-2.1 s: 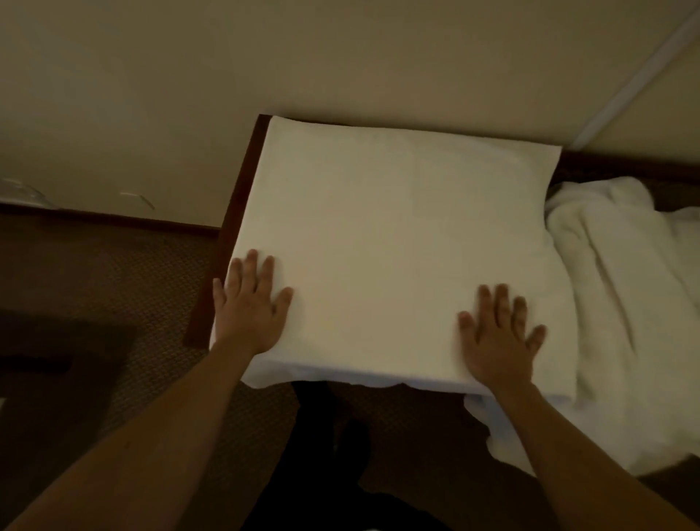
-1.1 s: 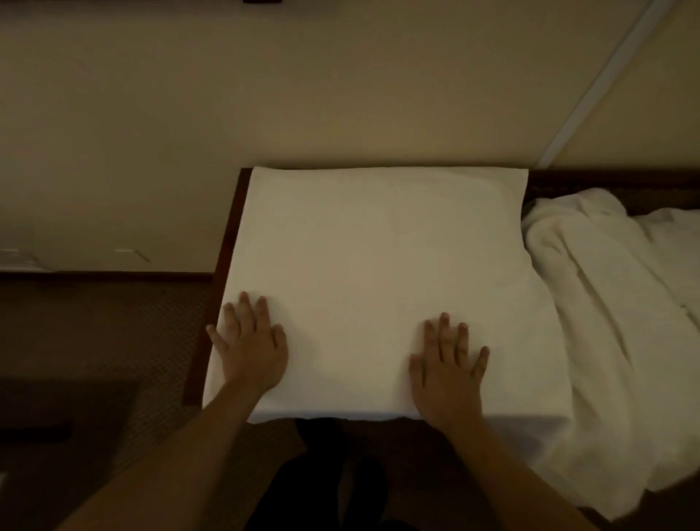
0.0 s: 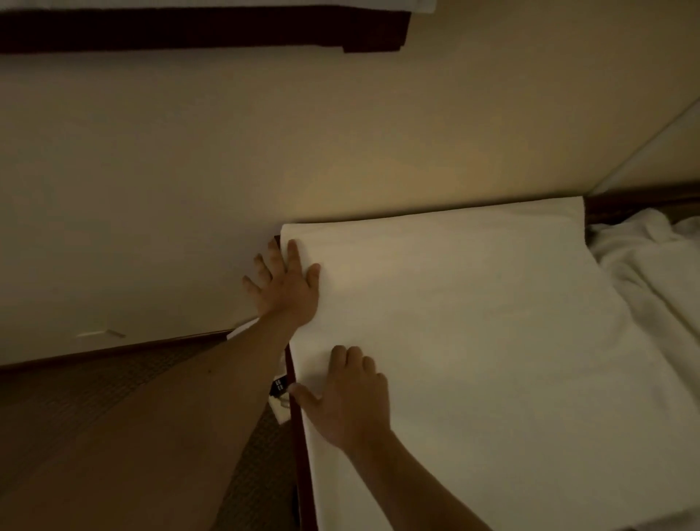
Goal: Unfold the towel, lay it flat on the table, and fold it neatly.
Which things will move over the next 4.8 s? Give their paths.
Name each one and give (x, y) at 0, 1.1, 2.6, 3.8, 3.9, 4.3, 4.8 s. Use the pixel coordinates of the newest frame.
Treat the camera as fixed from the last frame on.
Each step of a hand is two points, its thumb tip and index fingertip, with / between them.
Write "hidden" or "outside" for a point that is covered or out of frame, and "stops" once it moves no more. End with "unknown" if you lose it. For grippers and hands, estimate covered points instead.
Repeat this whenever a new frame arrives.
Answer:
white towel with gold hotel lettering: (481, 367) (499, 401) (509, 302) (481, 312) (476, 313) (479, 311) (483, 314)
left hand: (315, 264)/(287, 242) (309, 171)/(305, 161) (449, 242)/(435, 200) (393, 223)/(375, 227) (379, 223)/(367, 227) (394, 223)/(373, 221) (448, 238)/(423, 212)
right hand: (294, 381)/(334, 367) (385, 298)/(387, 338) (544, 225)/(534, 207) (533, 201)/(524, 217) (530, 204)/(525, 218) (534, 202)/(533, 209) (514, 219)/(516, 198)

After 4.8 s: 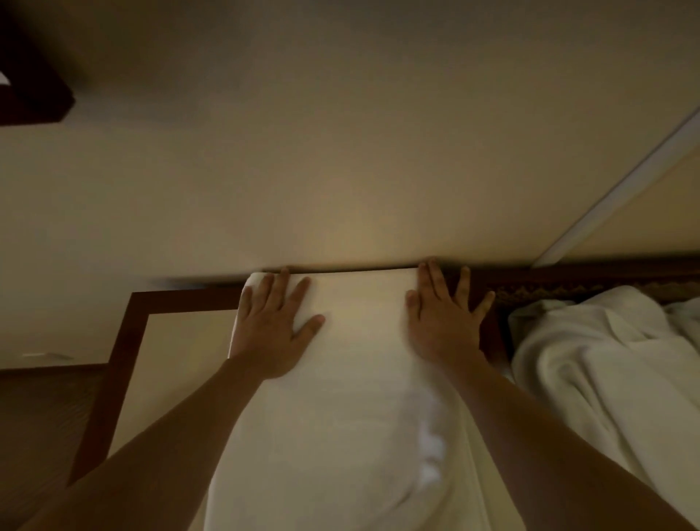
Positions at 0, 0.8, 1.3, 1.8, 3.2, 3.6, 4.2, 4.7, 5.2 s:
white towel with gold hotel lettering: (348, 416) (337, 485) outside outside outside outside outside outside outside
left hand: (316, 314)/(302, 277) (234, 432)/(231, 401) outside unknown
right hand: (415, 293)/(426, 265) (409, 368)/(431, 333) outside outside outside outside outside outside outside

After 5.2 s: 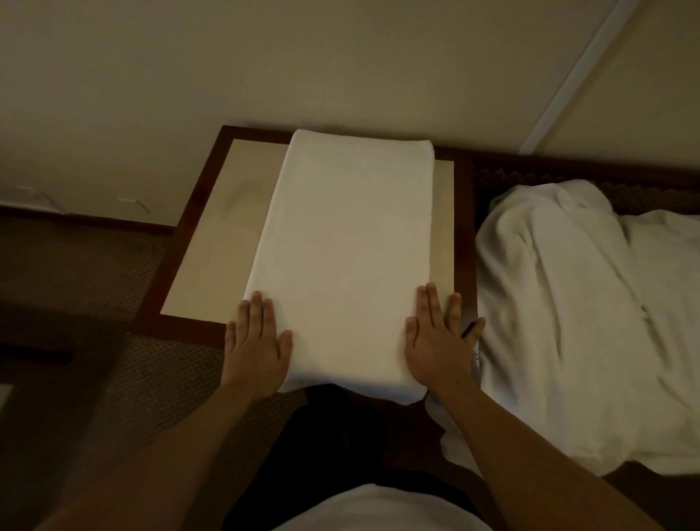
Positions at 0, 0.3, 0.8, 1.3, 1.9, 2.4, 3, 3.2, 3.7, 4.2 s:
white towel with gold hotel lettering: (345, 261) (345, 256) (350, 259) (352, 221) (348, 254) (343, 250) (341, 261) (340, 272) (327, 309) (308, 343)
left hand: (287, 331)/(264, 299) (334, 302)/(324, 270) (328, 231)/(315, 207) (331, 150)/(319, 131) (301, 124)/(303, 124) (267, 295)/(261, 269) (257, 380)/(257, 362) (252, 386)/(254, 377) (224, 411)/(213, 398) (172, 453)/(199, 426)
right hand: (414, 317)/(427, 287) (372, 304)/(384, 272) (376, 238)/(392, 212) (403, 157)/(420, 140) (431, 138)/(437, 143) (406, 302)/(417, 273) (394, 399)/(415, 378) (399, 392)/(411, 371) (417, 442)/(435, 426) (419, 496)/(407, 461)

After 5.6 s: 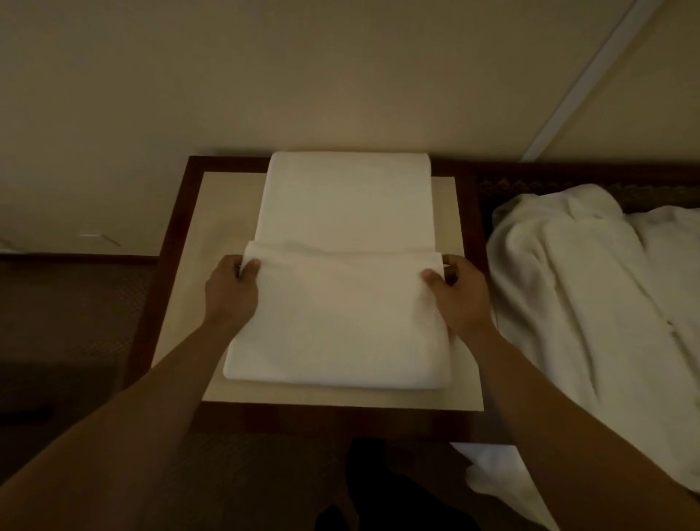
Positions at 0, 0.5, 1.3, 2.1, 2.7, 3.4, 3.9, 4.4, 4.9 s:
white towel with gold hotel lettering: (342, 279) (345, 275) (337, 306) (305, 413) (334, 291) (329, 265) (268, 294) (270, 296) (275, 298)
left hand: (254, 259)/(248, 263) (254, 297)/(238, 285) (282, 442)/(267, 366) (162, 440)/(154, 407) (240, 207)/(242, 203) (266, 217)/(261, 198) (212, 279)/(207, 276) (228, 279)/(208, 276) (241, 276)/(228, 273)
right hand: (426, 271)/(437, 263) (424, 299)/(444, 294) (389, 440)/(418, 379) (450, 484)/(458, 460) (443, 235)/(443, 238) (437, 248)/(439, 269) (350, 328)/(349, 354) (318, 309)/(339, 323) (299, 284)/(324, 298)

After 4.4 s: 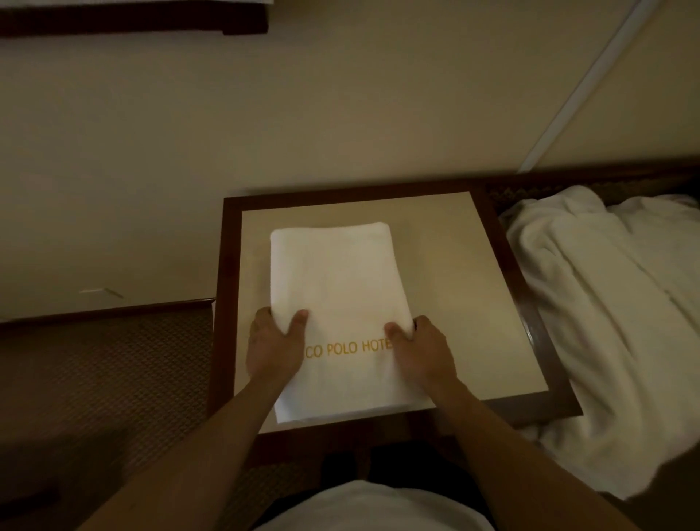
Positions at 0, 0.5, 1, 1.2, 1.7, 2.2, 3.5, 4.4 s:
white towel with gold hotel lettering: (341, 317) (344, 320) (348, 347) (351, 354) (489, 399) outside outside outside
left hand: (305, 306)/(274, 308) (312, 302)/(290, 303) (319, 329)/(296, 318) (323, 336)/(300, 322) (469, 353)/(444, 326) outside outside outside
right hand: (389, 323)/(407, 333) (368, 302)/(386, 313) (373, 337)/(389, 343) (374, 346)/(391, 350) (545, 404)/(551, 401) outside outside outside

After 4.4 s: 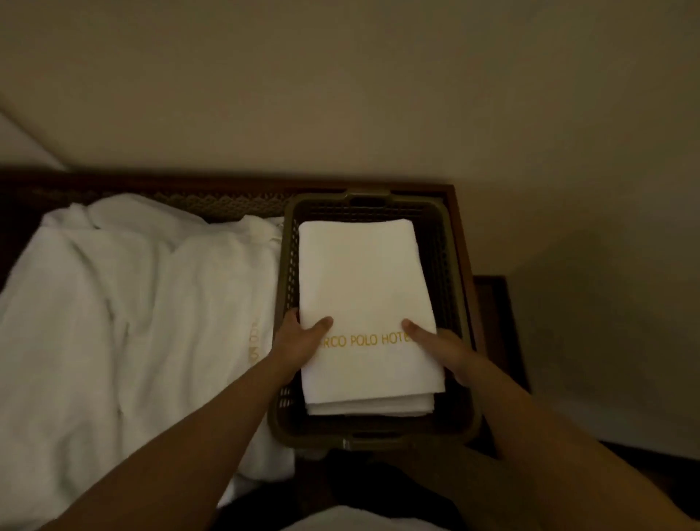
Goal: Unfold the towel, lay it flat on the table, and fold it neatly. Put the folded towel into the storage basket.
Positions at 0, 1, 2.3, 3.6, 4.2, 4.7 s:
white towel with gold hotel lettering: (366, 309) (372, 327) hidden hidden hidden hidden
crumpled white towel: (93, 339) (93, 339) (72, 343) outside outside outside
left hand: (335, 315)/(309, 307) (287, 346)/(277, 319) (81, 381)/(107, 369) outside outside outside
right hand: (402, 321)/(402, 331) (346, 355)/(349, 314) (165, 342)/(187, 315) outside outside outside

